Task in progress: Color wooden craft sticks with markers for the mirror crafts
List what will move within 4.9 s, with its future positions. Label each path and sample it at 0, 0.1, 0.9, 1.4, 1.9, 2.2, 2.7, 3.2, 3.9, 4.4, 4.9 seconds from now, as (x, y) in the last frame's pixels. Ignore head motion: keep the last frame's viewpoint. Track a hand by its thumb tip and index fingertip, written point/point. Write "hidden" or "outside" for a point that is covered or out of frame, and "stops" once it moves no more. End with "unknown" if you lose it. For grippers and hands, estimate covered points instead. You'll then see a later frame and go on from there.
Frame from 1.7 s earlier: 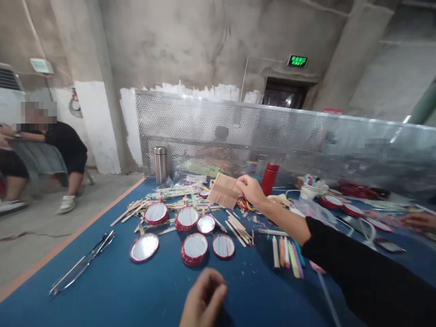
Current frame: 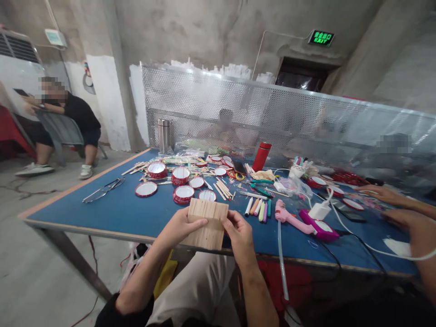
bundle of wooden craft sticks: (206, 224) (208, 228) (208, 226) (200, 211) (211, 190) (199, 195) (202, 196) (208, 200) (215, 207) (210, 206) (207, 205)
brown paper band: (208, 223) (210, 229) (210, 226) (202, 213) (212, 190) (199, 196) (202, 197) (210, 198) (218, 200) (213, 202) (213, 203)
left hand: (208, 220)/(207, 214) (209, 224)/(209, 218) (206, 216)/(207, 212) (199, 207)/(197, 202) (205, 222)/(203, 217) (201, 214)/(195, 217) (202, 213)/(193, 224) (203, 215)/(195, 226) (208, 223)/(209, 223) (206, 215)/(199, 223) (206, 218)/(200, 223)
right hand: (223, 216)/(221, 216) (223, 218)/(221, 218) (225, 212)/(223, 213) (214, 226)/(213, 223) (217, 209)/(218, 209) (202, 214)/(201, 214) (200, 215)/(201, 212) (214, 206)/(215, 205) (219, 204)/(219, 199) unknown

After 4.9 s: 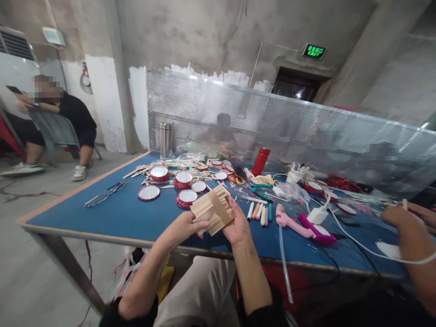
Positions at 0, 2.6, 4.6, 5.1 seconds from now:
bundle of wooden craft sticks: (213, 210) (223, 203) (193, 197) (191, 196)
small bunch of wooden craft sticks: hidden hidden (222, 202) (230, 209)
left hand: (213, 222)/(206, 227) (219, 215)/(208, 220) (202, 202)/(199, 208) (202, 204)/(198, 205)
right hand: (226, 196)/(224, 195) (251, 195)/(238, 196) (219, 209)/(225, 201) unknown

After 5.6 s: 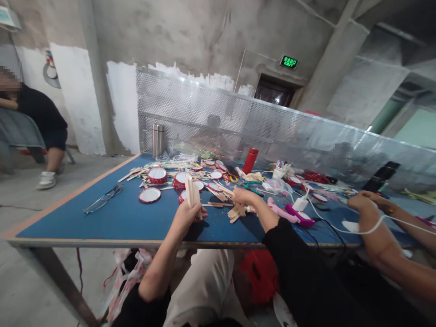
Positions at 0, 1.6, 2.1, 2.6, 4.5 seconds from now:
bundle of wooden craft sticks: (193, 195) hidden (183, 199) (183, 200) (189, 202)
small bunch of wooden craft sticks: (236, 213) (236, 213) (236, 220) (234, 222) (218, 192)
right hand: (229, 201)/(231, 197) (209, 146)/(210, 145) (243, 209)/(232, 204) (241, 213)/(231, 207) (220, 197)/(219, 196)

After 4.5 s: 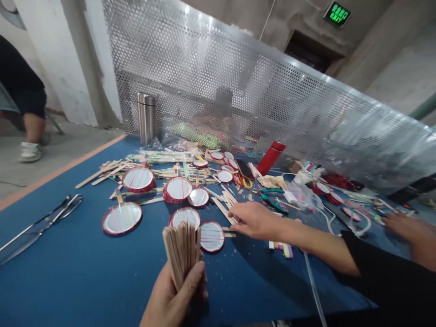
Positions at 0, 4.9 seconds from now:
bundle of wooden craft sticks: (183, 257) (221, 245)
left hand: (207, 259)/(203, 261) (242, 302)/(227, 266)
right hand: (234, 225)/(231, 220) (219, 226)/(216, 253)

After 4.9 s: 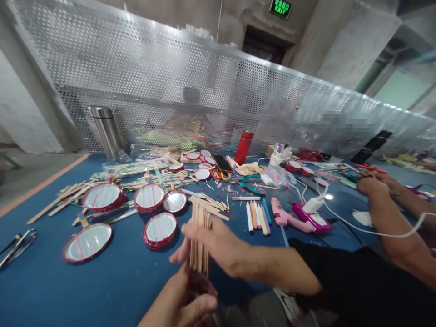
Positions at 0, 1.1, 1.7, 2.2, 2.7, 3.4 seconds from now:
bundle of wooden craft sticks: (200, 241) (213, 215) stops
single wooden craft stick: hidden (214, 240) (214, 240) (216, 239) (221, 245) (222, 253)
left hand: (215, 287)/(205, 258) (205, 285)/(206, 280) (211, 286)/(210, 282) (199, 247)/(201, 235) (203, 249)/(203, 250) (204, 261)/(205, 261)

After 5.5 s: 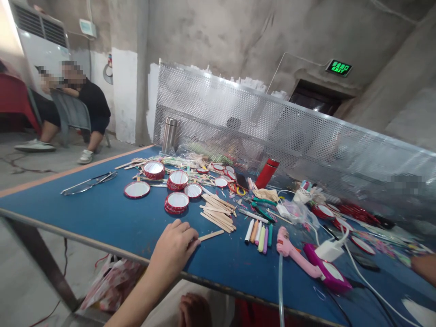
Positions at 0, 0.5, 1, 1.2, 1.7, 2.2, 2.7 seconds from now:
single wooden craft stick: (210, 235) (207, 239) (212, 236) (210, 238) (215, 246) (204, 217) (203, 221)
left hand: (197, 239)/(195, 242) (191, 228)/(194, 230) (200, 248)/(205, 251) (198, 244)/(199, 244) (196, 243)/(194, 244) (192, 224)/(194, 227) (198, 234)/(195, 242)

